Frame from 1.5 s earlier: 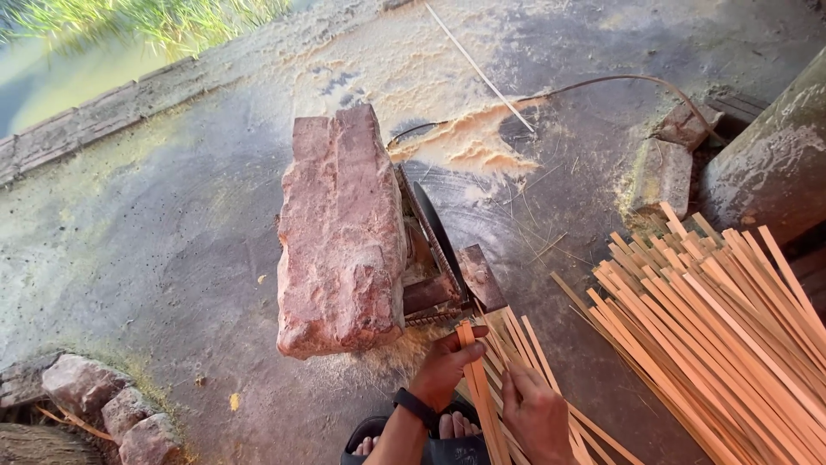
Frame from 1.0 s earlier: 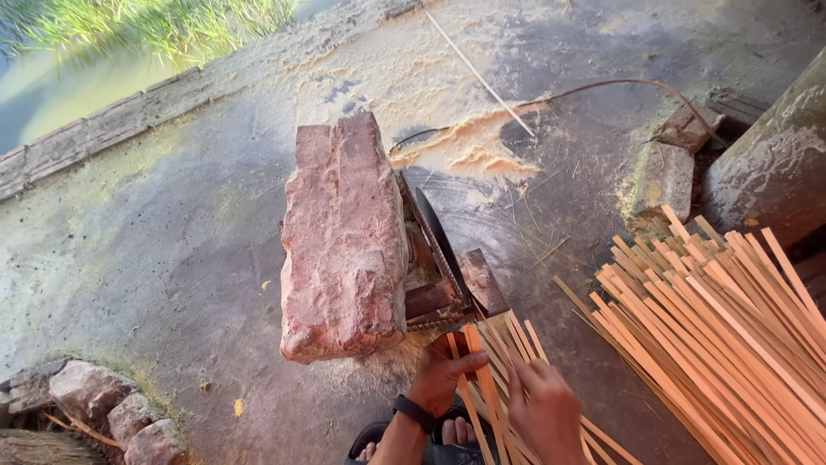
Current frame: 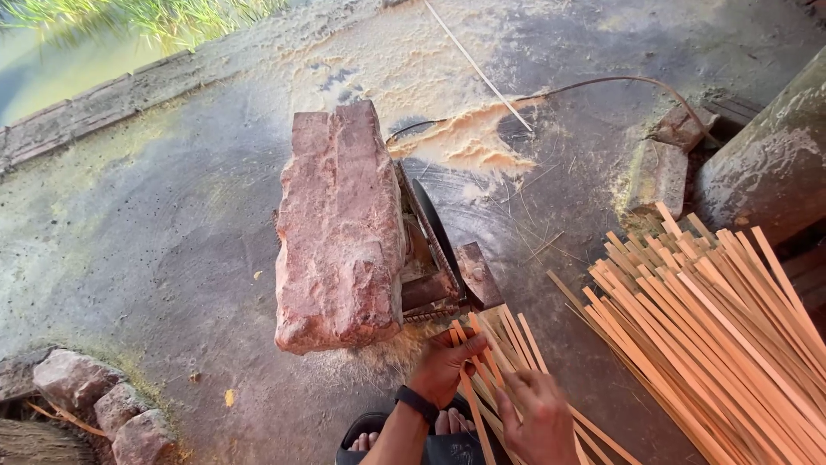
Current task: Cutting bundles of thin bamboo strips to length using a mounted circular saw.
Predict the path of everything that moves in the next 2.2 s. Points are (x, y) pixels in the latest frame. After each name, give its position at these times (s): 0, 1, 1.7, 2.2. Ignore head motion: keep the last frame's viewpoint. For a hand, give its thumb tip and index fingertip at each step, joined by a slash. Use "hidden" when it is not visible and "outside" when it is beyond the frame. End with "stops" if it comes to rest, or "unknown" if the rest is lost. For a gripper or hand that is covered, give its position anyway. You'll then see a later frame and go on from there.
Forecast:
small bundle of bamboo strips: (475, 387) (481, 396) (483, 386) (494, 371)
left hand: (479, 338)/(482, 340) (481, 381)/(488, 362) (481, 344)/(489, 342) (485, 355)/(490, 361)
right hand: (506, 385)/(514, 371) (505, 360)/(506, 348) (510, 388)/(510, 374) (513, 371)/(516, 360)

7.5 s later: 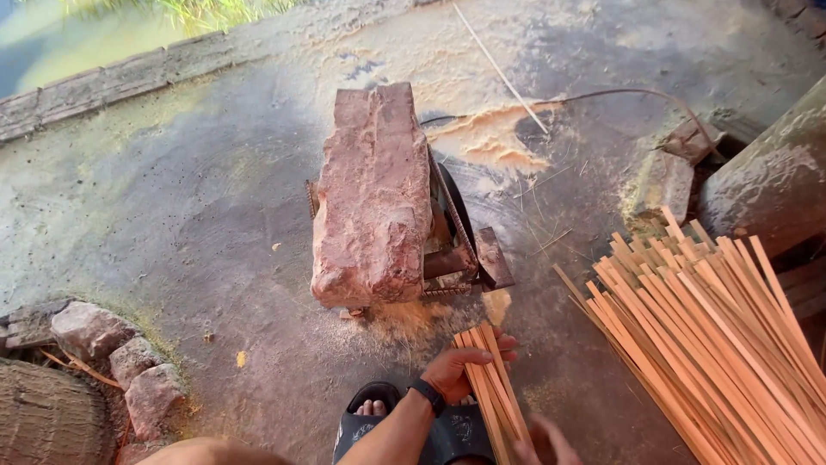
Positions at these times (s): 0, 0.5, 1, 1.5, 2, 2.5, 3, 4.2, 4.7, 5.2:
thick bundle of bamboo strips: (494, 394) (495, 355) (494, 350) (499, 344) (494, 348) stops
left hand: (487, 350)/(499, 328) (482, 306)/(488, 297) (493, 307)/(494, 300) (496, 305)/(499, 294) (488, 305)/(493, 300) (493, 303)/(491, 297) (494, 305)/(493, 298) (495, 299)/(495, 295) stops
right hand: (519, 423)/(532, 404) (530, 346)/(533, 331) (505, 306)/(506, 294) (516, 361)/(520, 351) (528, 331)/(528, 318) (516, 315)/(515, 306) (530, 348)/(529, 338) (519, 346)/(524, 329) (502, 298)/(505, 294) (520, 332)/(521, 317)

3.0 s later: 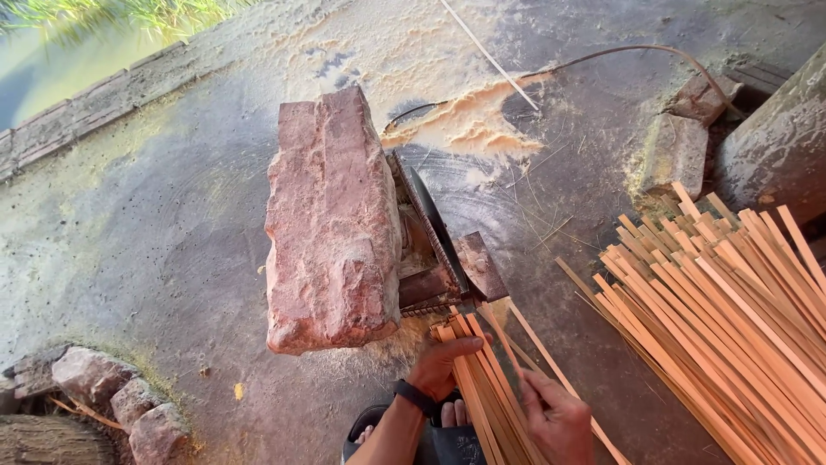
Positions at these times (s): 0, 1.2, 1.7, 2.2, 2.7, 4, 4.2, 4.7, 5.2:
right hand: (522, 385)/(521, 371) (510, 382)/(515, 361) (486, 328)/(490, 320) (509, 366)/(510, 346) (506, 366)/(515, 345) (516, 376)/(517, 356) (500, 343)/(499, 334) (504, 391)/(512, 369) (510, 362)/(508, 357)

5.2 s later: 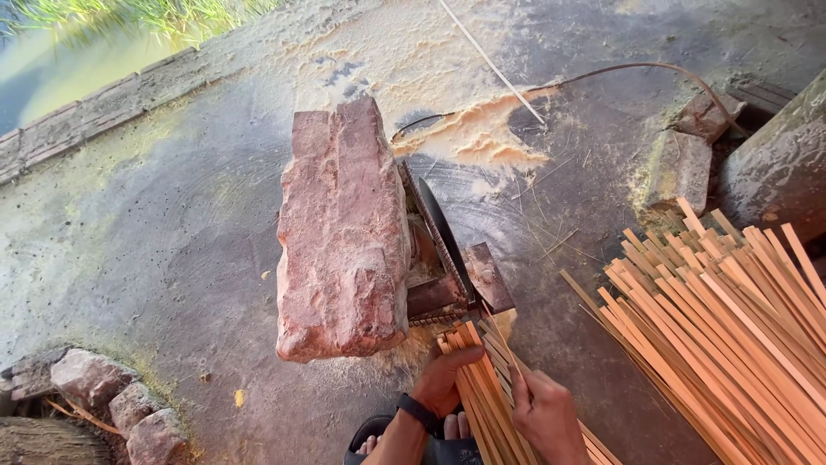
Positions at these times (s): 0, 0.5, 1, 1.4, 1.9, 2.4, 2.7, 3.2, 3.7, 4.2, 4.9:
right hand: (515, 373)/(513, 368) (489, 335)/(491, 346) (514, 383)/(513, 364) (492, 346)/(495, 330) (525, 408)/(523, 400) (508, 363)/(507, 352) (489, 336)/(489, 328) (524, 392)/(524, 376) (496, 352)/(498, 336) (504, 361)/(505, 352) (520, 393)/(522, 372)

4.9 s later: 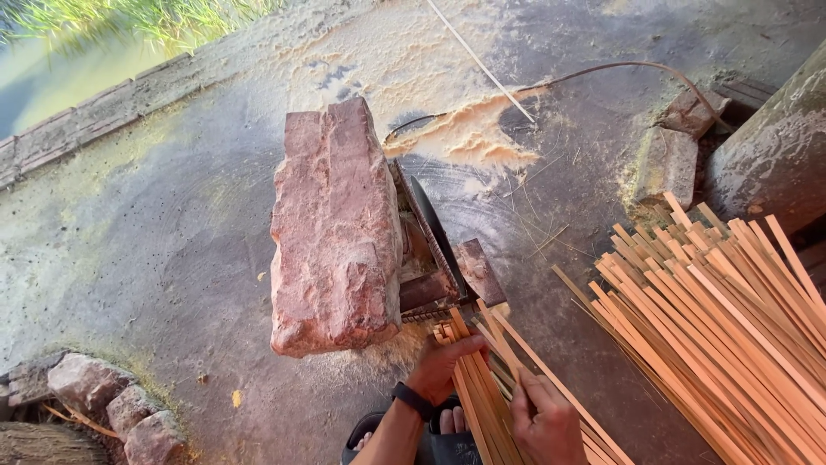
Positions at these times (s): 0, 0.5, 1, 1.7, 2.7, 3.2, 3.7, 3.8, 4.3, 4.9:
right hand: (518, 386)/(519, 364) (497, 349)/(497, 334) (510, 371)/(511, 349) (519, 394)/(524, 373) (500, 352)/(499, 353) (508, 395)/(518, 373) (521, 386)/(520, 367) (511, 367)/(512, 356) (510, 384)/(520, 363) (488, 341)/(488, 333)

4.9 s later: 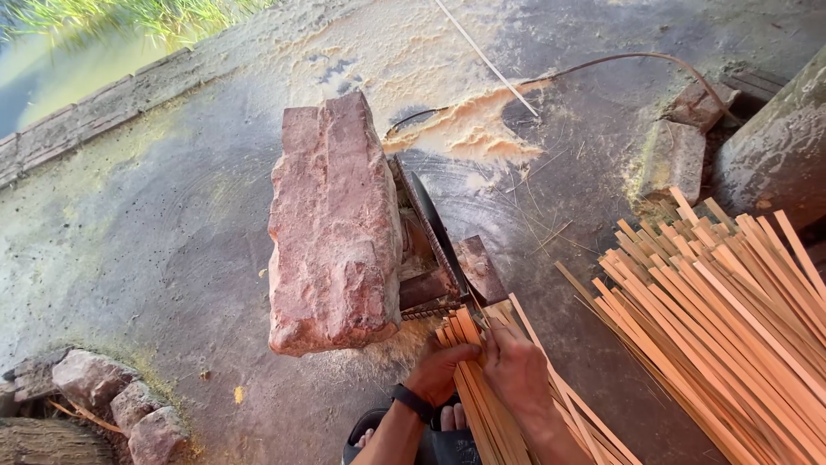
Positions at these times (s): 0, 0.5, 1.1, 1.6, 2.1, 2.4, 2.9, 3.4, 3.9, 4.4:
left hand: (476, 349)/(476, 332) (471, 332)/(479, 326) (469, 338)/(475, 330) (476, 339)/(479, 333) (474, 339)/(476, 335) (474, 336)/(477, 330) (478, 342)/(479, 336) (481, 336)/(480, 331) (477, 338)/(479, 333) (479, 351)/(481, 341)
right hand: (489, 336)/(489, 328) (523, 421)/(522, 398) (510, 362)/(511, 348) (511, 392)/(520, 369) (490, 339)/(493, 322) (512, 388)/(516, 366) (495, 342)/(497, 331) (508, 362)/(509, 348) (507, 386)/(515, 362) (493, 337)/(495, 320)

